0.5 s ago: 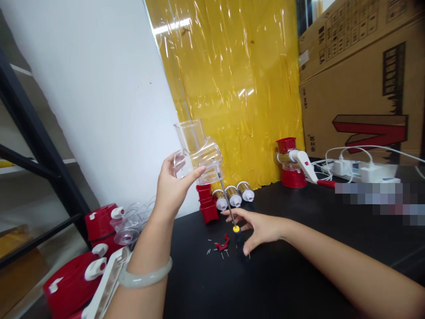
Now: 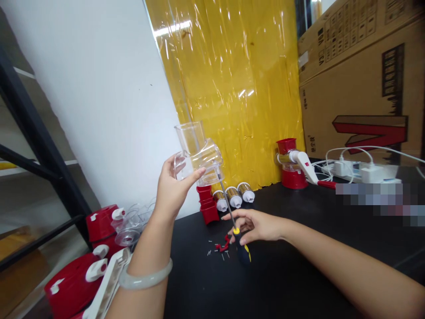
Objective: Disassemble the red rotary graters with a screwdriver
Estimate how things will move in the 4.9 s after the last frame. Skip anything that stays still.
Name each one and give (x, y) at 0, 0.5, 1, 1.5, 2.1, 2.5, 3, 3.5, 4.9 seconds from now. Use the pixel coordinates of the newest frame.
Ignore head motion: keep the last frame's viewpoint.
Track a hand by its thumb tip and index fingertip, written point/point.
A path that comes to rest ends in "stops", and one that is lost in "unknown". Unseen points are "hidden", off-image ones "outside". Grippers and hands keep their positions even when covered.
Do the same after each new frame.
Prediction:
right hand: (241, 251)/(222, 221) (245, 260)/(224, 217) (246, 255)/(222, 218) (246, 254)/(222, 225) (247, 258)/(223, 215) (244, 254)/(221, 215) (245, 254)/(221, 226) (246, 262)/(222, 218) (246, 267)/(222, 219)

